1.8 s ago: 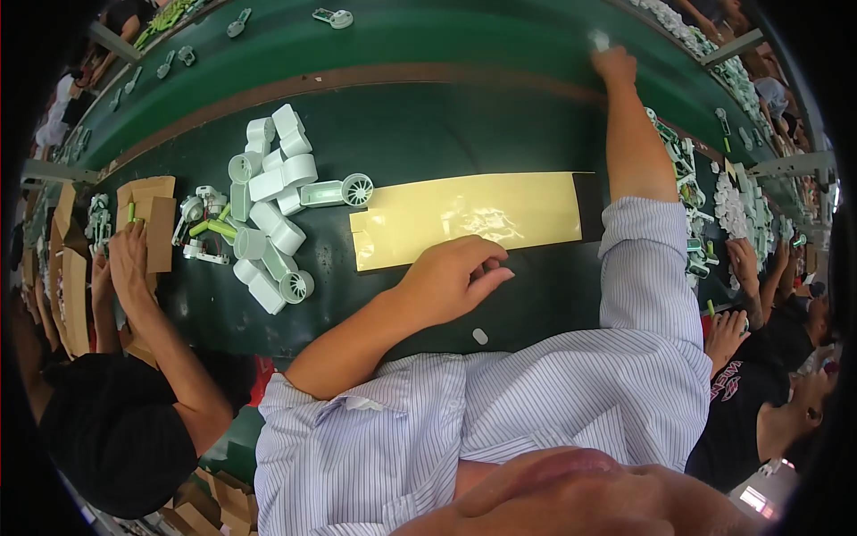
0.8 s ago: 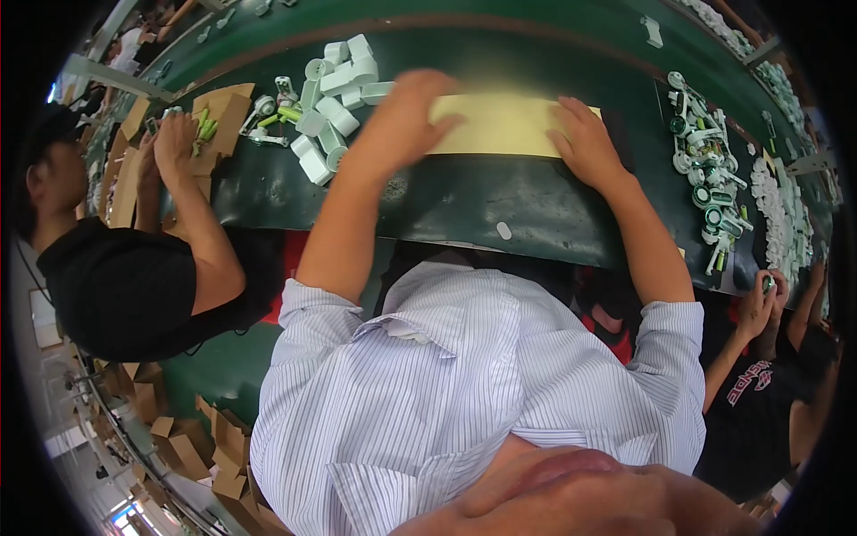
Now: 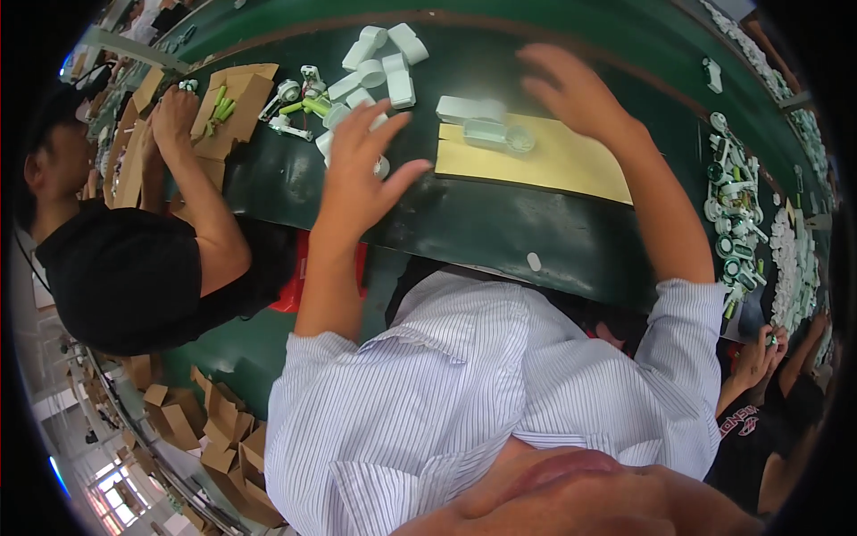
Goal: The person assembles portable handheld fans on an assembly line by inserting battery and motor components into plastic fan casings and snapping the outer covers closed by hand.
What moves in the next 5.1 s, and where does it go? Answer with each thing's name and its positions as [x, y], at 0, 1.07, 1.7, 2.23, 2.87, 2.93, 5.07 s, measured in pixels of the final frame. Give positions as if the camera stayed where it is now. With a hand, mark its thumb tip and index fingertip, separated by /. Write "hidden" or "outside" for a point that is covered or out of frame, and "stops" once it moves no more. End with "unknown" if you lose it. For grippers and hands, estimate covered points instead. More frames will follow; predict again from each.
mint plastic fan casing: [498, 135] [498, 135] [510, 135] [519, 134] [536, 108] [554, 112] [571, 133]
left hand: [423, 164]/[408, 117] [461, 177]/[458, 143] [537, 154]/[543, 123] [497, 146]/[508, 114] [520, 128]/[520, 95] [538, 133]/[538, 99] [567, 140]/[574, 129]
right hand: [529, 82]/[526, 53] [433, 55]/[423, 22] [623, 146]/[623, 118] [601, 160]/[602, 141] [604, 158]/[605, 141] [604, 158]/[605, 142] [612, 157]/[611, 143]

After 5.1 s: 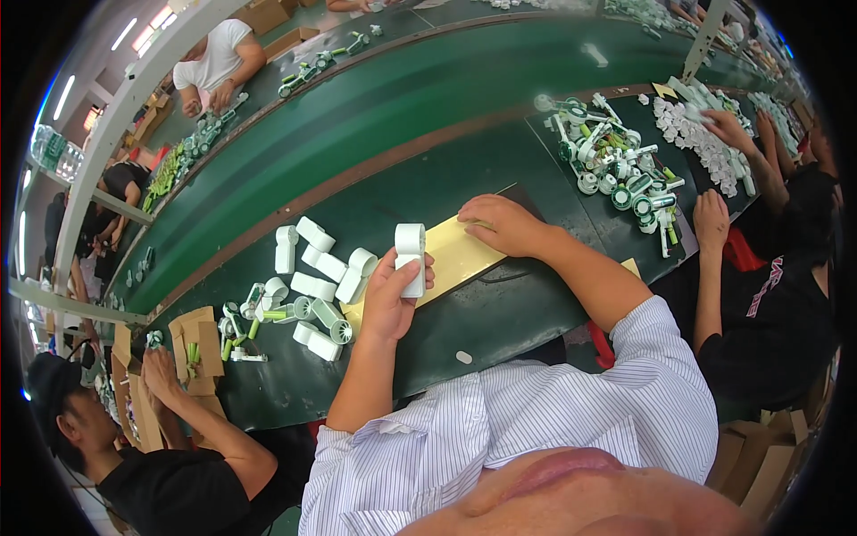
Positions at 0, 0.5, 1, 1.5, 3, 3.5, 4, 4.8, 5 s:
mint plastic fan casing: [410, 257] [413, 258] [417, 259] hidden [423, 263] stops

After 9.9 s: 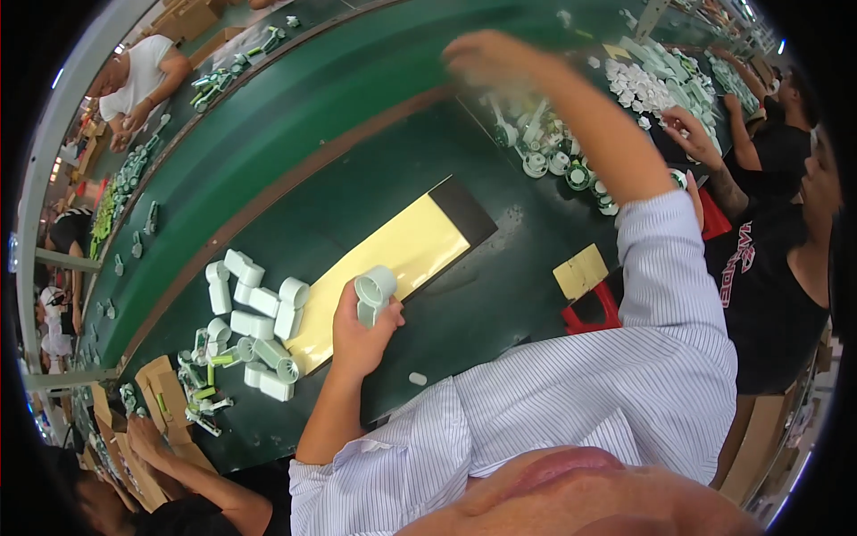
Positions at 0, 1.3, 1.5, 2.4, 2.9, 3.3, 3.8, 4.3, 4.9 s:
mint plastic fan casing: [372, 293] [340, 289] [365, 291] [324, 263] [296, 268] [292, 276] [315, 254] [325, 251] [335, 259]
green cylindrical battery: [584, 33] [432, 87] [364, 263] [363, 340] [335, 334] [326, 339] [329, 314] [321, 309] [324, 329]
fan cover with motor and blades: [565, 19] [406, 56] [337, 235] [374, 317] [396, 360] [385, 354] [387, 363] [376, 354] [370, 370]
left hand: [394, 305]/[381, 279] [384, 299]/[356, 264] [394, 286]/[344, 253] [357, 283]/[354, 270] [335, 273]/[330, 262] [323, 277]/[316, 265] [291, 253]/[319, 239] [344, 261]/[336, 238] [363, 278]/[350, 246]
right hand: [455, 67]/[448, 59] [448, 32]/[443, 38] [401, 174]/[395, 177] [385, 300]/[358, 273] [366, 284]/[361, 274] [371, 287]/[364, 276] [376, 272]/[374, 272] [362, 269]/[360, 256] [358, 283]/[351, 221]

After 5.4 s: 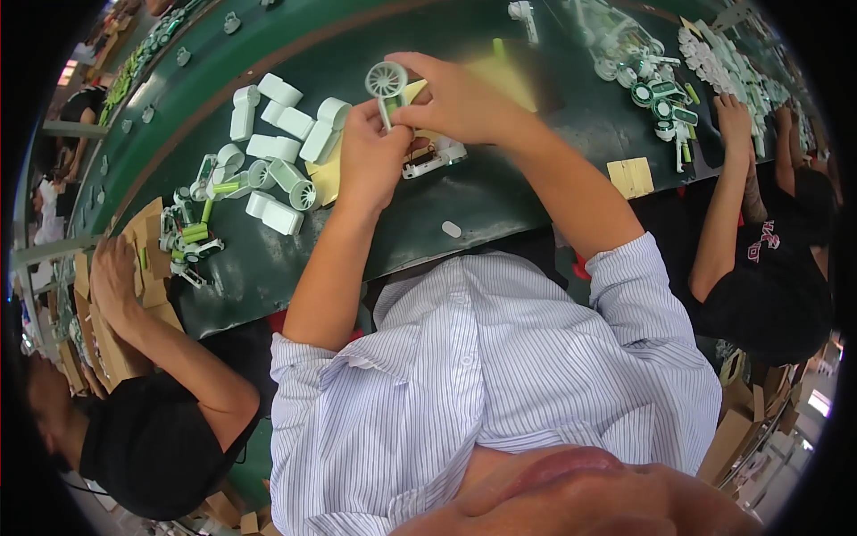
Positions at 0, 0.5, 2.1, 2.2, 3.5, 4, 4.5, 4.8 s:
mint plastic fan casing: [388, 92] [405, 96] [493, 141] [495, 142] [480, 137] [481, 138] [485, 136] [477, 141]
green cylindrical battery: [392, 110] [404, 109] [488, 154] [491, 154] hidden hidden hidden hidden
fan cover with motor and blades: [435, 157] [402, 171] [491, 223] [493, 223] [485, 204] stops
left hand: [406, 121]/[394, 100] [407, 123]/[420, 109] [492, 166]/[494, 149] [493, 166]/[495, 148] [477, 152]/[487, 134] stops
right hand: [402, 116]/[394, 65] [530, 108]/[549, 88] [564, 134]/[561, 118] [569, 129]/[569, 115] [492, 132]/[476, 125] [497, 136]/[478, 131] stops

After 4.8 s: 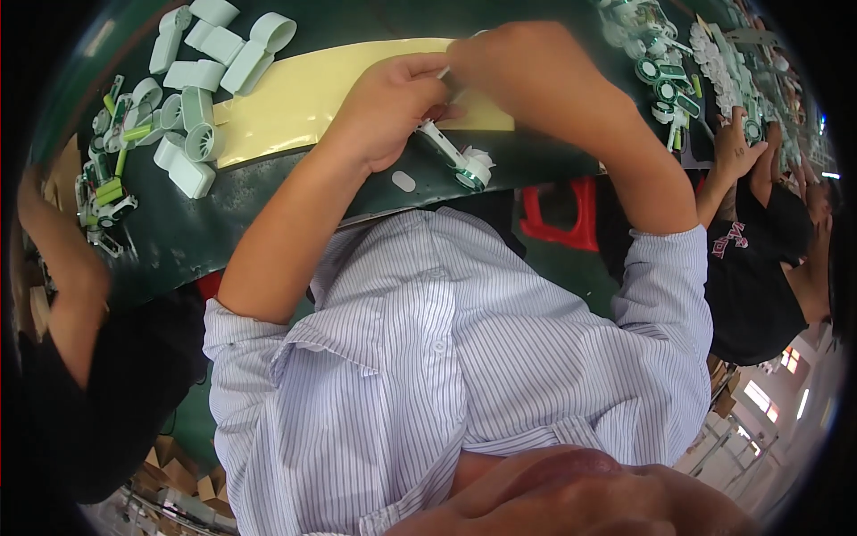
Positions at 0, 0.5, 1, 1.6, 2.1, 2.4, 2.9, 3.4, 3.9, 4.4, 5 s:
mint plastic fan casing: [453, 75] [460, 68] [457, 51] [451, 45] [443, 47] [385, 26] [380, 19] [372, 15] [404, 89] [367, 28] [384, 42]
fan cover with motor and blades: [458, 157] [460, 156] [457, 153] [458, 153] [468, 149] [444, 126] [456, 95] [485, 47] [475, 35] [491, 23] [500, 25]
left hand: [449, 92]/[468, 67] [448, 91]/[463, 67] [452, 84]/[463, 50] [453, 65]/[466, 46] [447, 71]/[441, 43] [403, 45]/[410, 23] [383, 50]/[421, 5] [401, 47]/[400, 10] [450, 122]/[432, 66] [408, 59]/[400, 31] [429, 73]/[421, 39]
right hand: [485, 78]/[460, 62] [476, 70]/[494, 18] [501, 36]/[498, 21] [489, 57]/[481, 32] [478, 57]/[469, 32] [511, 93]/[476, 123] [476, 98]/[425, 95] [480, 75]/[447, 56] [475, 70]/[446, 55] [481, 60]/[457, 34] [485, 70]/[480, 48]

